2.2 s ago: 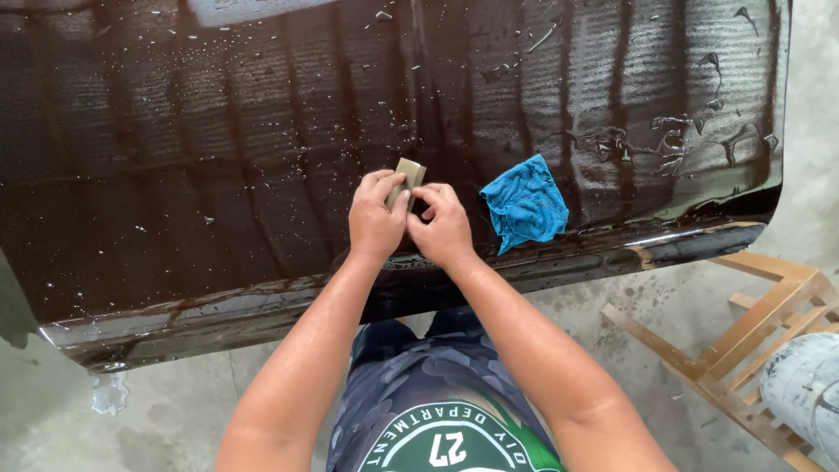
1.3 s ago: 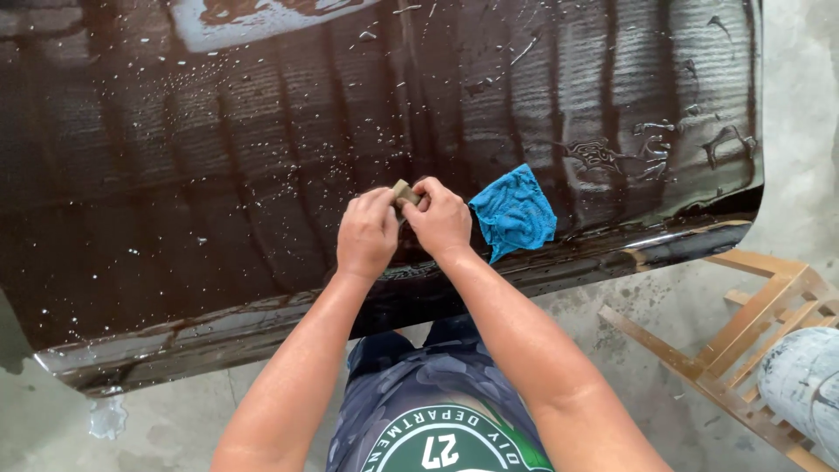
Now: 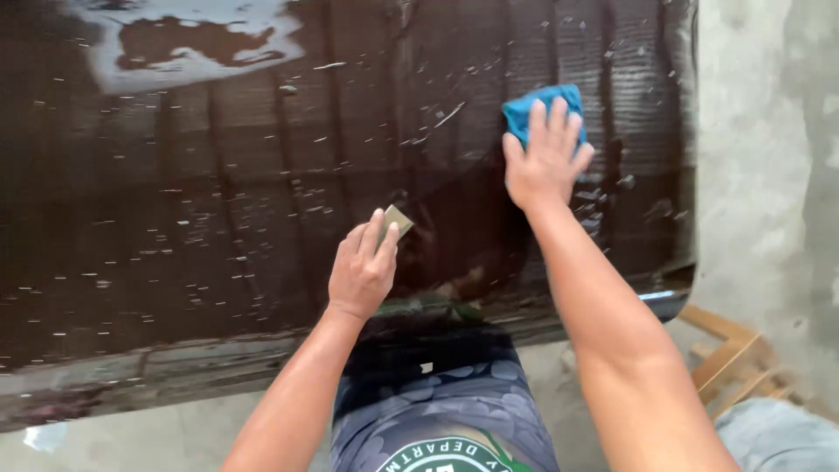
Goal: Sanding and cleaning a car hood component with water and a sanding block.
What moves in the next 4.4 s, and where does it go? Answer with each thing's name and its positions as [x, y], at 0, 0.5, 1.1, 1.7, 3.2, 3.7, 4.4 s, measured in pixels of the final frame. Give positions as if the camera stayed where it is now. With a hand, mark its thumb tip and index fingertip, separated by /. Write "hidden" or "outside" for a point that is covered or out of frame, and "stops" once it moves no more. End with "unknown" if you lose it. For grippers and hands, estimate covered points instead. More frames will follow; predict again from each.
tan sanding block: [392, 224] [363, 246] [420, 249] [331, 226] [367, 216] [463, 235] [357, 212]
blue cloth: [544, 121] [473, 133] [576, 204] [479, 195] [505, 178] [560, 170] [480, 164]
left hand: [392, 245]/[394, 222] [365, 267]/[360, 244] [405, 265]/[410, 249] [341, 252]/[337, 227] [370, 243]/[367, 220] [444, 239]/[454, 225] [350, 209]/[353, 189]
right hand: [504, 137]/[533, 99] [460, 163]/[467, 123] [533, 219]/[558, 187] [466, 227]/[472, 190] [482, 197]/[499, 164] [530, 184]/[561, 154] [455, 196]/[469, 157]

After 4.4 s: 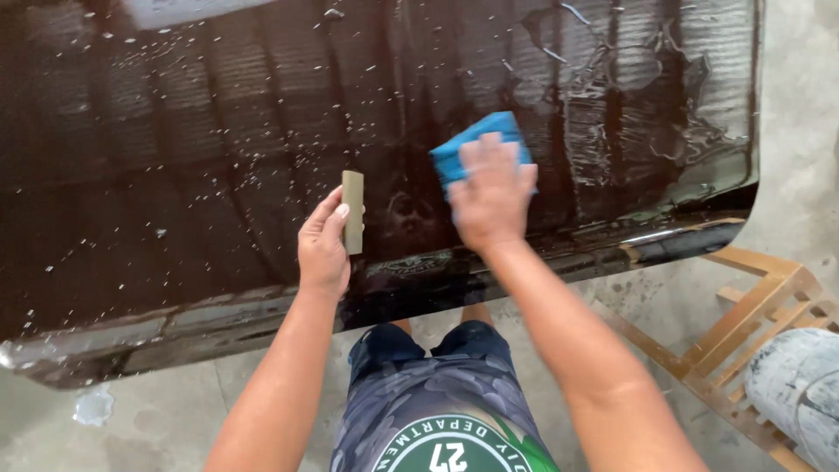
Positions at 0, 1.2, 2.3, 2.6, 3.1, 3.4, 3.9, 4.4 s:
tan sanding block: [353, 211] [378, 155] [396, 164] [374, 164] [367, 154] [402, 209] [433, 215] [413, 200]
blue cloth: [480, 153] [520, 149] [495, 146] [523, 135] [399, 213] [550, 144] [553, 171] [539, 164]
left hand: [345, 208]/[347, 186] [390, 183]/[393, 169] [395, 190]/[399, 168] [372, 187]/[371, 159] [371, 178]/[360, 148] [391, 231]/[398, 206] [426, 242]/[435, 225] [402, 220]/[405, 197]
right hand: [455, 187]/[468, 145] [497, 172]/[516, 133] [472, 169]/[490, 130] [498, 157]/[520, 117] [380, 249]/[370, 212] [505, 155]/[532, 122] [531, 192]/[546, 165] [523, 185]/[535, 153]

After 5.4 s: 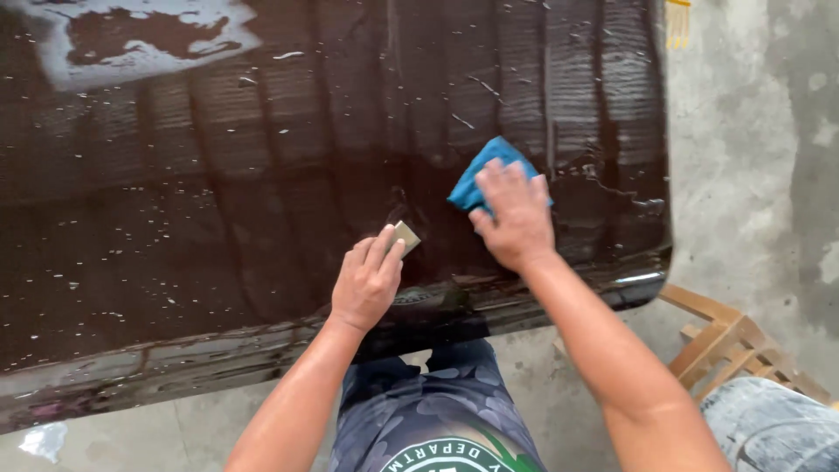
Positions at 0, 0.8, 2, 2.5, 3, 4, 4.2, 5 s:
tan sanding block: [401, 240] [400, 223] [421, 250] [451, 277] [586, 347] outside outside outside
blue cloth: [494, 178] [510, 35] [663, 241] [496, 264] [611, 362] hidden hidden outside
left hand: [395, 263]/[398, 238] [392, 243]/[397, 221] [417, 274]/[419, 249] [452, 295]/[451, 270] [580, 363]/[592, 340] outside outside outside
right hand: [476, 216]/[482, 174] [472, 69]/[500, 20] [638, 251]/[662, 230] [510, 276]/[505, 261] [631, 369]/[626, 351] outside outside outside

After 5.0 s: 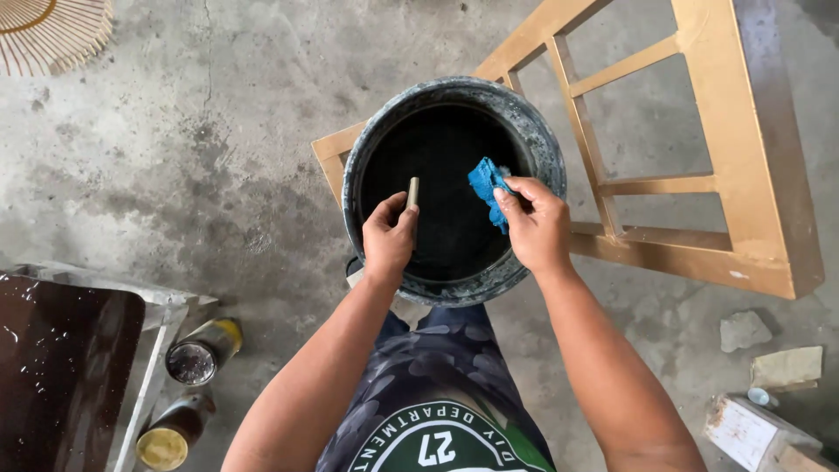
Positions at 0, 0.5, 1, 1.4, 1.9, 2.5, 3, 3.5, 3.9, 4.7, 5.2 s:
tan sanding block: [413, 199] [412, 206] [407, 206] [409, 214] [439, 194] [408, 213] [423, 198] [393, 222] [405, 218] [423, 220] [450, 210]
blue cloth: [490, 190] [484, 201] [479, 211] [489, 220] [501, 232] [476, 228] [457, 225] [453, 235] [450, 243] [473, 239] [487, 237]
left hand: [413, 207]/[407, 196] [412, 212]/[404, 202] [409, 214]/[401, 203] [411, 221]/[402, 210] [438, 208]/[434, 196] [407, 219]/[398, 213] [424, 210]/[423, 201] [394, 233]/[388, 229] [405, 227]/[398, 220] [423, 226]/[413, 223] [446, 223]/[444, 216]
right hand: [495, 193]/[498, 184] [446, 198]/[450, 192] [494, 200]/[495, 204] [464, 225]/[465, 216] [564, 201]/[554, 199] [461, 221]/[462, 210] [501, 184]/[492, 186] [454, 212]/[463, 203] [479, 235]/[473, 230] [476, 212]/[483, 201] [520, 222]/[513, 210]

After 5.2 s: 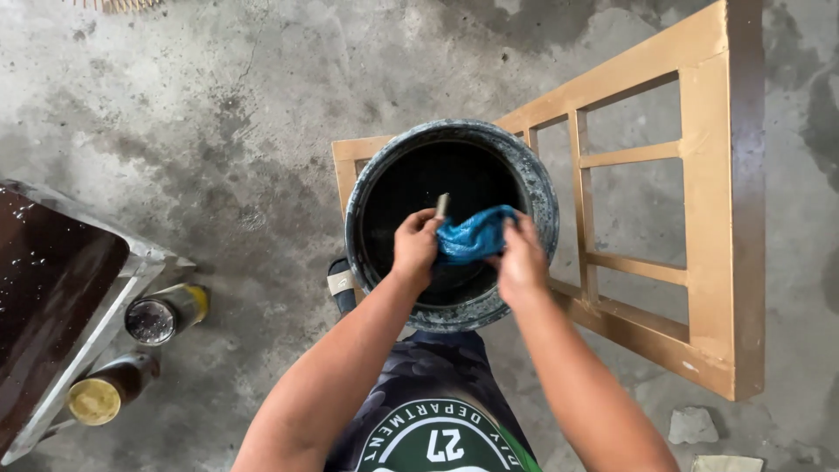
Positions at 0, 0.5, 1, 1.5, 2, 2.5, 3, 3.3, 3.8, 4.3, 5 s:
tan sanding block: [442, 208] [488, 230] [485, 243] [342, 251] [59, 353] outside outside outside outside outside outside
blue cloth: [473, 235] [486, 225] [490, 232] [364, 244] [86, 337] outside outside outside outside outside outside
left hand: [437, 219]/[434, 214] [487, 238]/[487, 229] [482, 254]/[478, 245] [346, 265]/[342, 250] [68, 367]/[73, 343] outside outside outside outside outside outside
right hand: [508, 221]/[503, 211] [502, 209]/[485, 221] [503, 207]/[486, 225] [348, 239]/[351, 234] [73, 336]/[48, 298] outside outside outside outside outside outside

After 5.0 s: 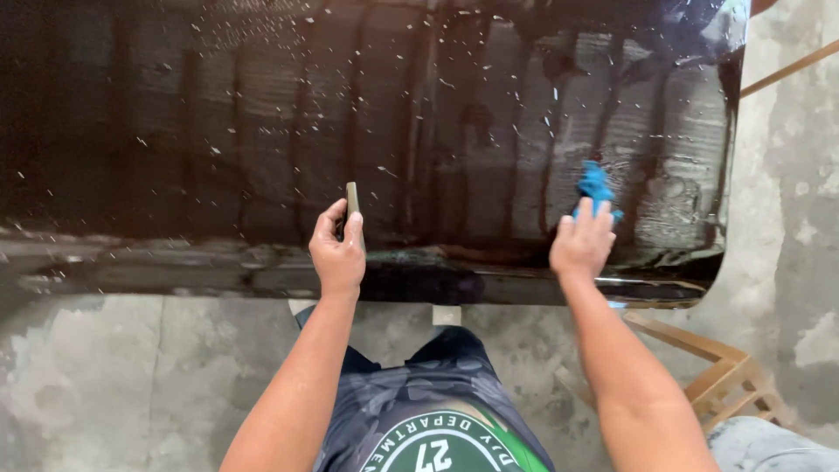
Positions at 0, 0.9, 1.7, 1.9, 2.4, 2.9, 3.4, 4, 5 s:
tan sanding block: [351, 203] [371, 202] [313, 194] [322, 195] [335, 191] [348, 192] [352, 187] [435, 139] [344, 121]
blue cloth: [595, 189] [480, 218] [354, 215] [516, 160] [439, 39] [541, 149] [407, 199] [559, 131] [379, 121]
left hand: [356, 214]/[345, 200] [374, 214]/[363, 199] [319, 208]/[306, 193] [326, 205]/[312, 191] [342, 204]/[327, 185] [353, 203]/[338, 182] [356, 197]/[343, 177] [438, 164]/[445, 146] [353, 141]/[342, 113]
right hand: [563, 218]/[587, 197] [473, 252]/[477, 234] [363, 263]/[351, 238] [506, 197]/[515, 186] [404, 108]/[414, 71] [525, 189]/[538, 168] [418, 243]/[410, 217] [518, 166]/[541, 139] [376, 187]/[364, 146]

